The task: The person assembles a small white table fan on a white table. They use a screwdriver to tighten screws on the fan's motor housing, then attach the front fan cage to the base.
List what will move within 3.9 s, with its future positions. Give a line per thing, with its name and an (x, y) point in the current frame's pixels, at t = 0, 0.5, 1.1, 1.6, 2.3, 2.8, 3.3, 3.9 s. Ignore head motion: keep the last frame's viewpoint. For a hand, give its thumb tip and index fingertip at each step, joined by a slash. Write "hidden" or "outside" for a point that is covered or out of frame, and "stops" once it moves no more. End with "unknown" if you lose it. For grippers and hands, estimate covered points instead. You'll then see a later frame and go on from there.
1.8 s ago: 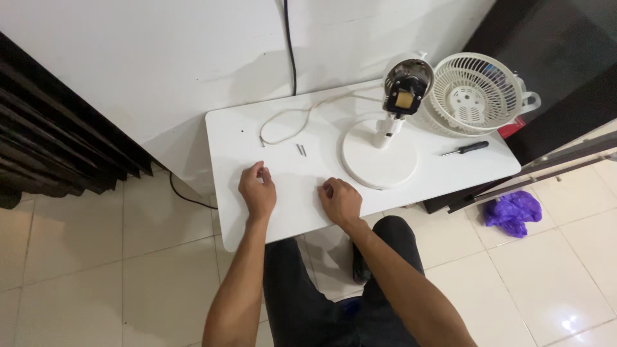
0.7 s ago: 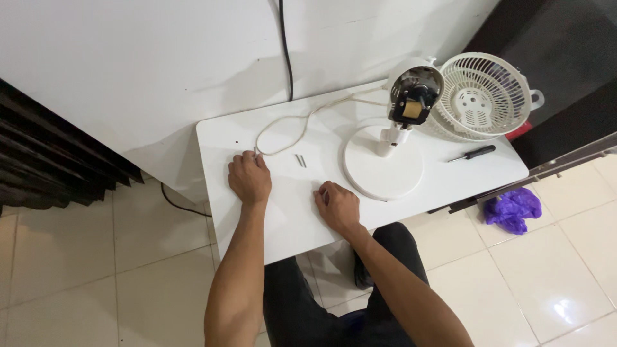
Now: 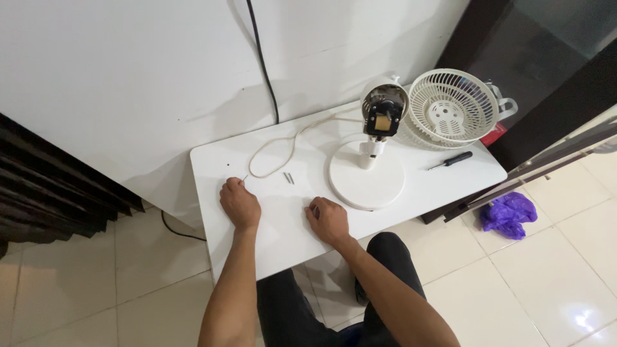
small silver screw: (244, 178) (242, 186) (245, 183) (367, 171) (398, 173) (400, 129) (398, 117) (397, 117)
left hand: (241, 183)/(241, 182) (241, 191)/(243, 183) (241, 186)/(244, 180) (364, 170)/(371, 160) (398, 181)/(406, 166) (370, 104)/(372, 79) (380, 107)/(382, 76) (381, 106)/(385, 78)
right hand: (307, 209)/(313, 211) (308, 209)/(313, 210) (308, 207)/(311, 207) (373, 180)/(376, 164) (402, 181)/(405, 175) (406, 136)/(408, 134) (404, 122)/(407, 119) (401, 121)/(405, 119)

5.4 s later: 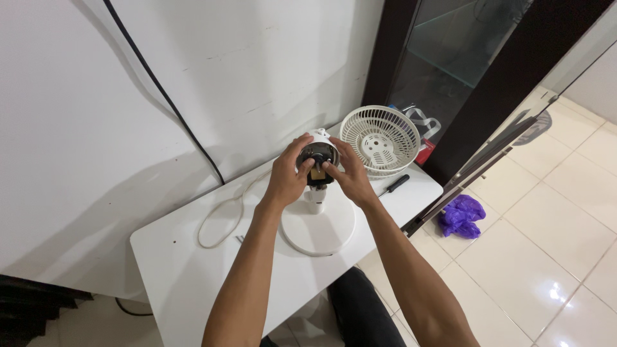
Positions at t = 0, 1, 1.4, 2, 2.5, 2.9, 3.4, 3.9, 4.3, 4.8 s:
left hand: (313, 160)/(310, 138) (314, 161)/(309, 137) (313, 159)/(309, 136) (313, 165)/(310, 138) (312, 167)/(308, 138) (311, 167)/(308, 138) (312, 169)/(307, 137) (303, 195)/(293, 184) (320, 232)/(316, 231) (319, 253)/(318, 250)
right hand: (324, 166)/(330, 140) (324, 164)/(331, 142) (324, 163)/(331, 142) (324, 164)/(331, 145) (324, 164)/(331, 143) (323, 167)/(331, 142) (328, 170)/(338, 143) (360, 200)/(363, 194) (369, 224)/(369, 222) (368, 237)/(368, 235)

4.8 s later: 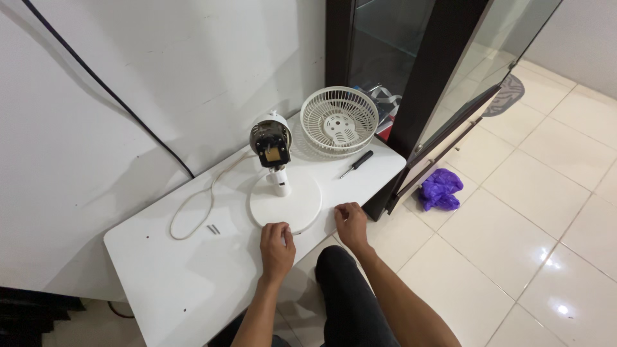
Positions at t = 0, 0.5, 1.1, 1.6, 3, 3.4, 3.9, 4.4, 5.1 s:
black-handled screwdriver: (358, 163) (358, 163) (358, 163) (368, 161) (309, 205) (296, 219) (256, 206) (227, 161) (249, 144)
left hand: (288, 229)/(287, 226) (309, 221)/(309, 216) (327, 194)/(327, 191) (324, 195)/(325, 192) (300, 205)/(289, 185) (292, 222)/(292, 216) (259, 216)/(252, 217) (255, 161)/(244, 151) (272, 146)/(255, 129)
right hand: (337, 211)/(338, 209) (341, 214)/(342, 209) (366, 175)/(373, 174) (359, 161)/(365, 177) (318, 212)/(314, 212) (305, 219)/(302, 214) (304, 183)/(307, 170) (283, 150)/(303, 116) (278, 148)/(289, 109)

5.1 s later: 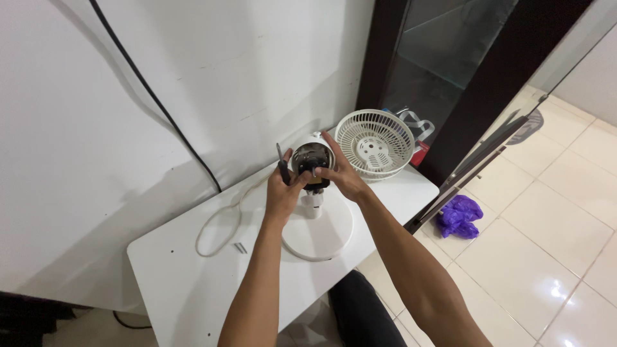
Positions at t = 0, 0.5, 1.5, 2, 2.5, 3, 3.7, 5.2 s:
black-handled screwdriver: (282, 167) (281, 168) (278, 191) (291, 190) (291, 188) (291, 188) (294, 184) (295, 184)
left hand: (312, 173)/(290, 152) (309, 170)/(291, 151) (276, 207)/(270, 189) (288, 207)/(283, 188) (287, 205)/(283, 187) (288, 205)/(280, 189) (293, 202)/(287, 180) (296, 195)/(290, 181)

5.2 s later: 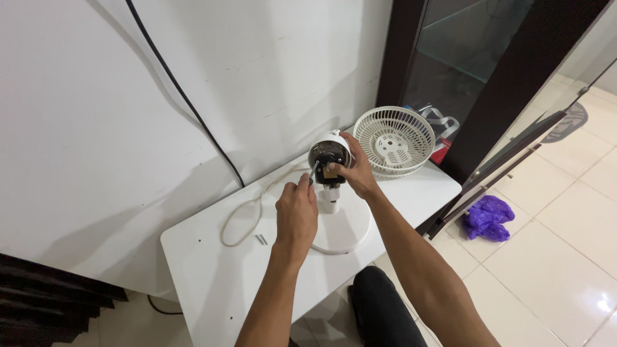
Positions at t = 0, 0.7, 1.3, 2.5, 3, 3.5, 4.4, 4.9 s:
left hand: (312, 188)/(306, 174) (312, 185)/(306, 179) (312, 182)/(307, 186) (313, 185)/(306, 175) (314, 185)/(307, 185) (313, 183)/(307, 190) (313, 184)/(307, 188) (314, 186)/(307, 178)

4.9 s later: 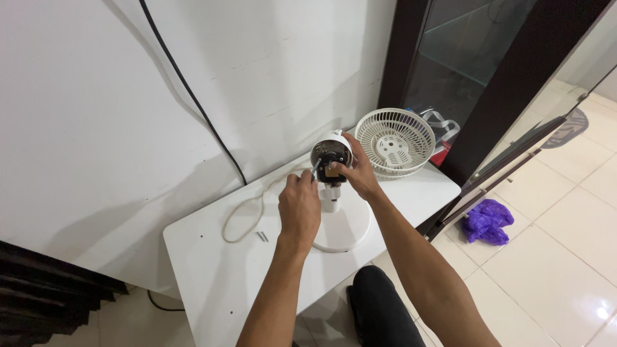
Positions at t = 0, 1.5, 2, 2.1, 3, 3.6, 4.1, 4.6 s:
black-handled screwdriver: (313, 173) (311, 174) (307, 181) (305, 183) stops
left hand: (316, 182)/(310, 174) (313, 181)/(307, 171) (312, 185)/(300, 172) (308, 189)/(296, 181) (309, 193)/(293, 183) (304, 198)/(297, 186) stops
right hand: (331, 166)/(343, 134) (321, 182)/(313, 191) (313, 173)/(306, 184) (314, 173)/(306, 183) (313, 173)/(300, 181) (310, 173)/(296, 184) (309, 175)/(294, 184) (308, 175)/(300, 187)

